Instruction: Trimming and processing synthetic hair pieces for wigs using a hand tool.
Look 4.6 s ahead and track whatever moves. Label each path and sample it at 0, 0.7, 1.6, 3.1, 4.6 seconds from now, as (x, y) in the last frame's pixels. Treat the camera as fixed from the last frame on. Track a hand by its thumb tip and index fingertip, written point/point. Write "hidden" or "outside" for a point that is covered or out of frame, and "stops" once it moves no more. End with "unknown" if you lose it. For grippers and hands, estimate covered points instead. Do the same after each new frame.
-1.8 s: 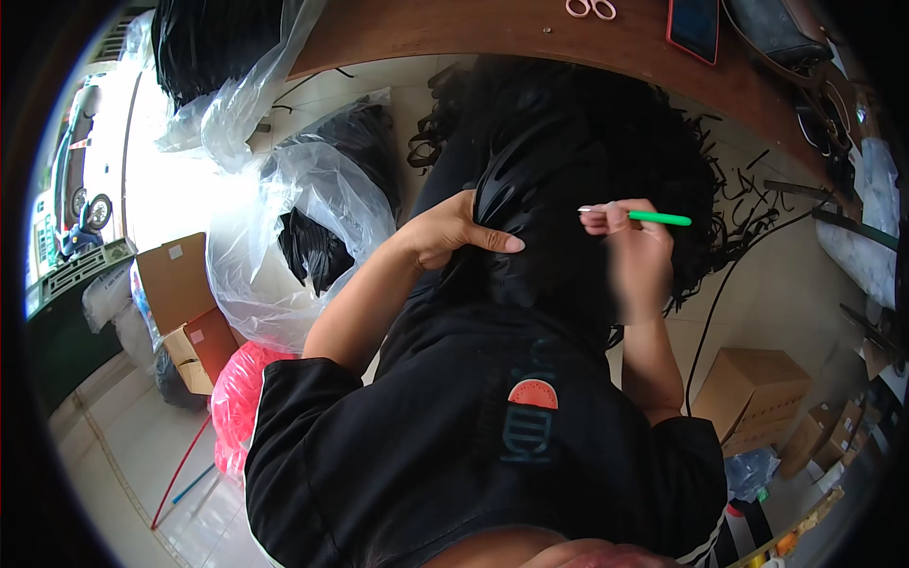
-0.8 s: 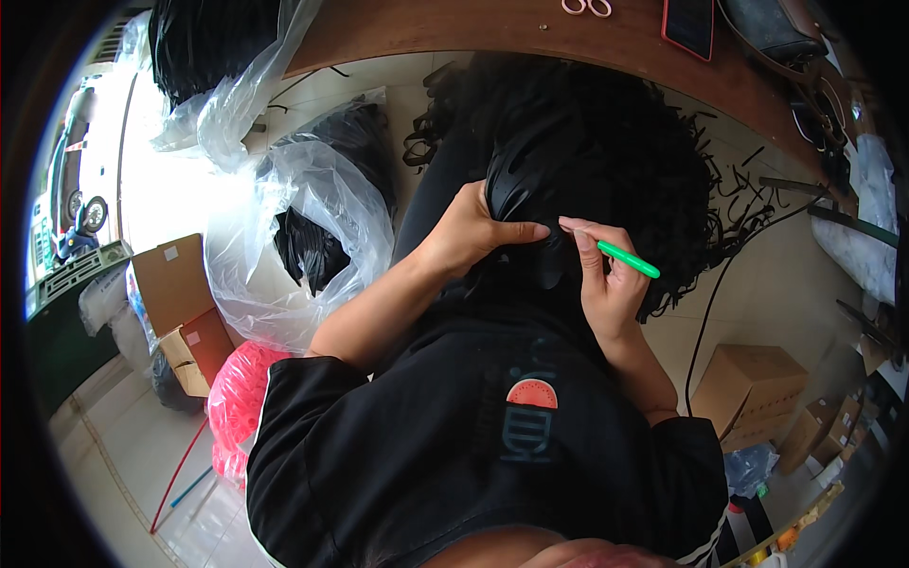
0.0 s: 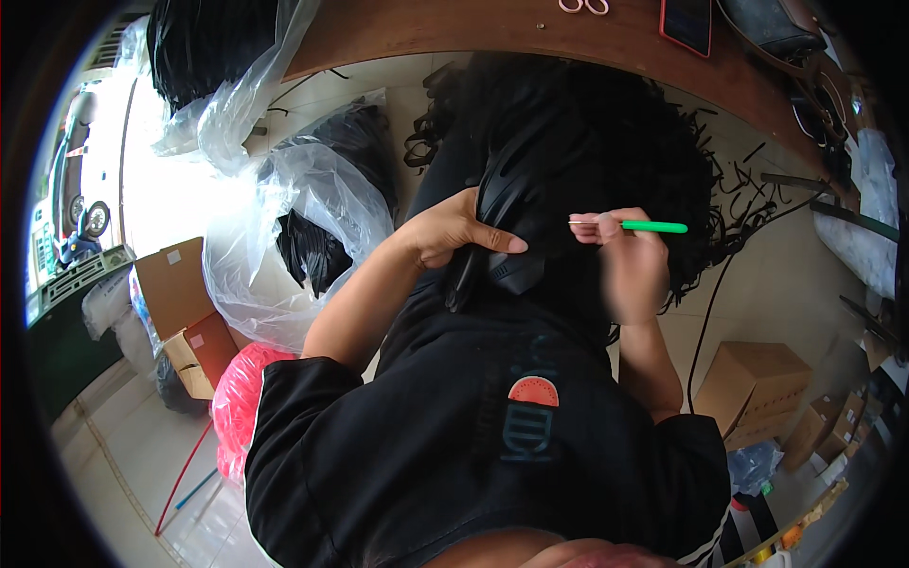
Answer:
green-handled hook tool: (636, 224) (614, 261) (565, 285) (633, 163) (696, 30)
bundle of black strips: (518, 210) (526, 198) (484, 224) (524, 149) (478, 157)
left hand: (524, 246)/(529, 206) (541, 242)/(542, 187) (492, 178)/(504, 181) (506, 176)/(528, 142) (481, 106)/(504, 110)
right hand: (609, 215)/(596, 219) (573, 244)/(575, 238) (527, 263)/(562, 254) (582, 129)/(616, 153) (673, 12)/(692, 11)

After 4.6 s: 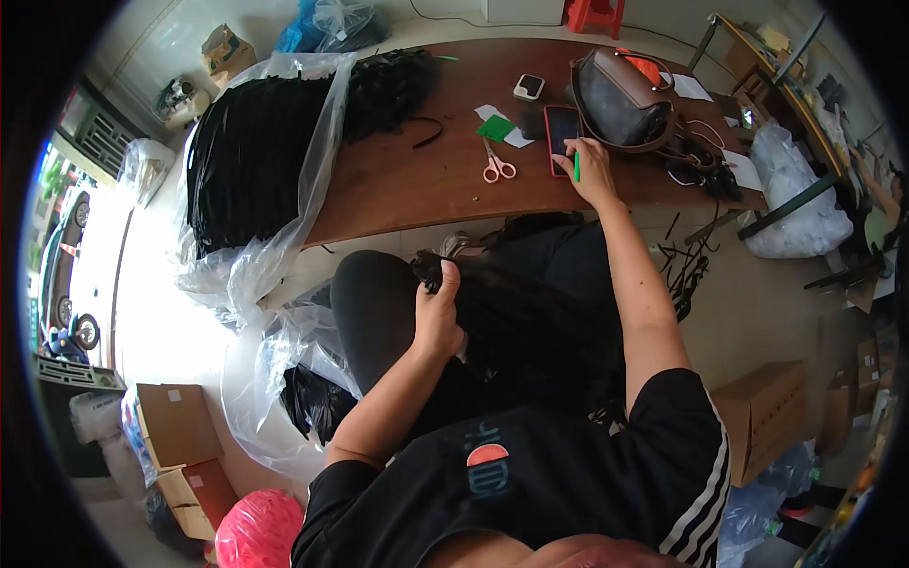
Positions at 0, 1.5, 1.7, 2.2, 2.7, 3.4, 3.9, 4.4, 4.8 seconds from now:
green-handled hook tool: (577, 159) (491, 196) (511, 212) (480, 105) (134, 160) (148, 162) (348, 166) (518, 210) (490, 207)
bundle of black strips: (452, 291) (421, 228) (458, 229) (461, 242) (467, 241) (468, 238) (464, 233) (440, 232) (450, 237)
left hand: (448, 259)/(462, 260) (441, 212)/(442, 213) (467, 216)/(466, 215) (475, 249)/(480, 206) (476, 241)/(479, 226) (471, 229)/(475, 223) (467, 221)/(472, 217) (437, 213)/(449, 192) (473, 235)/(422, 176)
right hand: (558, 154)/(571, 146) (463, 196)/(461, 201) (484, 204)/(486, 204) (453, 115)/(448, 127) (126, 167)/(133, 151) (119, 189)/(136, 166) (306, 176)/(331, 163) (490, 210)/(504, 207) (451, 198)/(459, 208)

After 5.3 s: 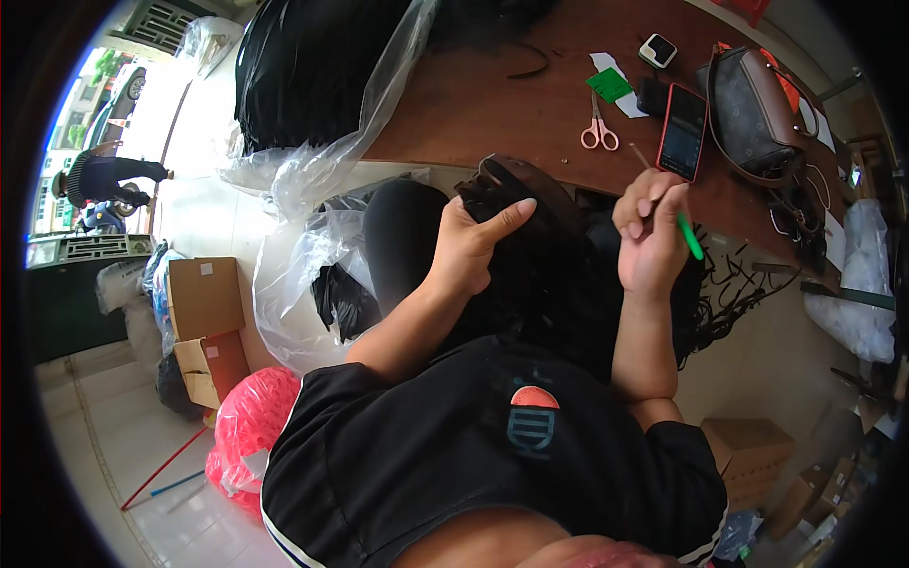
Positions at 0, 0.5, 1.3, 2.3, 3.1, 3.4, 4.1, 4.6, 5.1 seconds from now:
green-handled hook tool: (680, 220) (615, 235) (598, 199) (635, 223) (645, 156) (643, 195) (654, 221) (615, 249) (668, 164)
bundle of black strips: (523, 206) (511, 207) (535, 225) (528, 208) (560, 228) (553, 224) (541, 210) (539, 211) (570, 222)
left hand: (528, 206)/(510, 169) (529, 206)/(524, 193) (560, 244)/(532, 155) (547, 219)/(495, 137) (566, 263)/(575, 205) (568, 245)/(533, 150) (564, 222)/(512, 142) (562, 224)/(509, 138) (576, 244)/(554, 146)
right hand: (689, 189)/(658, 201) (586, 215)/(578, 242) (555, 187)/(559, 189) (617, 212)/(597, 233) (633, 148)/(608, 166) (603, 176)/(598, 191) (632, 216)/(606, 236) (563, 230)/(579, 231) (659, 148)/(637, 188)

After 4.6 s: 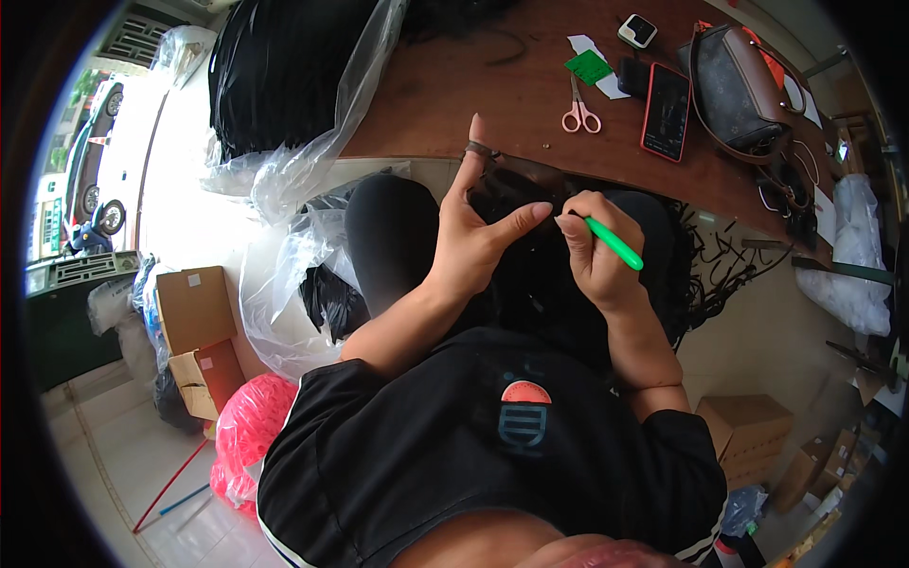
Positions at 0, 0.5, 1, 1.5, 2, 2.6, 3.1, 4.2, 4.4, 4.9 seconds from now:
green-handled hook tool: (604, 234) (655, 145) (786, 273) (743, 237) (657, 211) (684, 151) (618, 172) (616, 244) (682, 154) (654, 185)
bundle of black strips: (523, 199) (556, 208) (561, 199) (567, 202) (544, 195) (571, 211) (550, 211) (537, 193) (577, 218) (562, 210)
left hand: (548, 211)/(489, 125) (563, 231)/(536, 131) (532, 199)/(483, 128) (561, 221)/(498, 123) (560, 217)/(493, 120) (567, 240)/(554, 167) (570, 244)/(545, 136) (561, 213)/(478, 112) (566, 261)/(574, 195) (575, 260)/(537, 132)
right hand: (549, 217)/(566, 217) (645, 129)/(624, 170) (805, 236)/(762, 217) (735, 200)/(701, 192) (634, 211)/(606, 229) (653, 130)/(633, 156) (568, 173)/(575, 184) (565, 224)/(576, 230) (645, 135)/(629, 159) (602, 173)/(604, 182)

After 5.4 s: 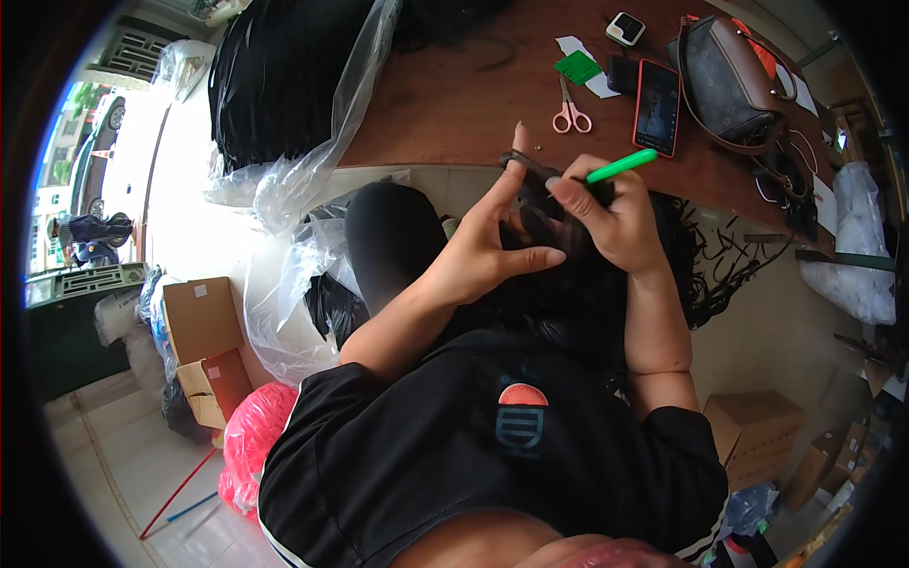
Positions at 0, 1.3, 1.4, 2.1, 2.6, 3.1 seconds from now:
green-handled hook tool: (608, 170) (622, 227) (620, 214) (602, 184) (701, 185) (640, 208)
bundle of black strips: (547, 216) (539, 190) (540, 191) (543, 219) (568, 202) (548, 189)
left hand: (558, 266)/(530, 137) (545, 205)/(473, 117) (545, 208)/(486, 127) (563, 265)/(547, 146) (553, 208)/(488, 127) (549, 204)/(475, 122)
right hand: (555, 190)/(562, 194) (559, 224)/(577, 218) (567, 203)/(581, 204) (550, 214)/(563, 210) (691, 178)/(660, 202) (587, 208)/(587, 216)

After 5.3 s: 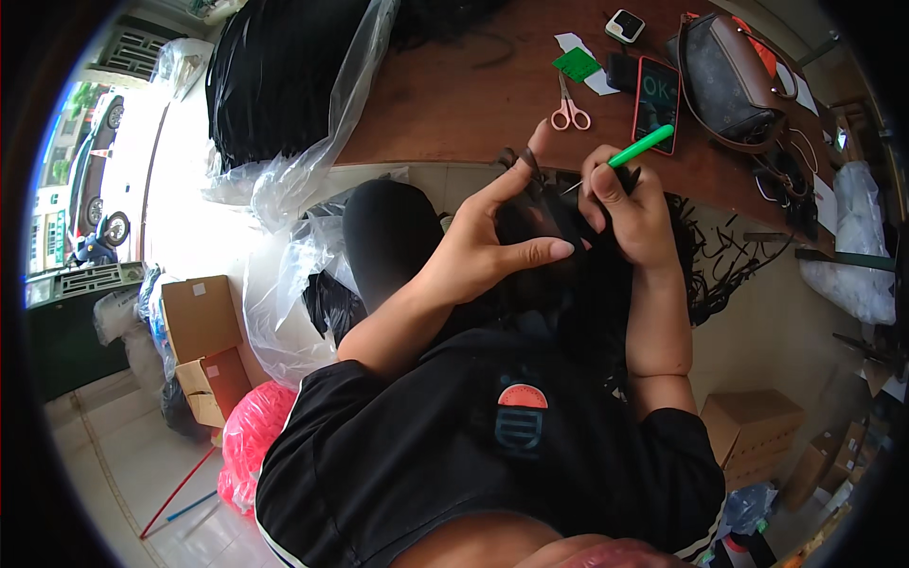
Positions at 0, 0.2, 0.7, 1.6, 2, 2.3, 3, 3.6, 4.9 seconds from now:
green-handled hook tool: (628, 155) (604, 179) (698, 187) (654, 236) (613, 229) (646, 147) (678, 185) (663, 172) (581, 246)
bundle of black strips: (557, 220) (542, 218) (552, 193) (540, 195) (533, 194) (563, 213) (561, 229) (551, 236) (512, 219)
left hand: (570, 251)/(563, 164) (569, 253)/(538, 135) (541, 199)/(483, 124) (552, 207)/(478, 115) (548, 210)/(474, 113) (552, 230)/(559, 208) (508, 190)/(542, 186) (491, 238)/(514, 242) (526, 245)/(526, 217)
right hand: (603, 164)/(593, 188) (557, 203)/(563, 203) (677, 194)/(651, 198) (589, 231)/(590, 231) (565, 218)/(574, 220) (607, 143)/(597, 158) (655, 184)/(628, 201) (634, 166)/(617, 180) (533, 239)/(549, 232)

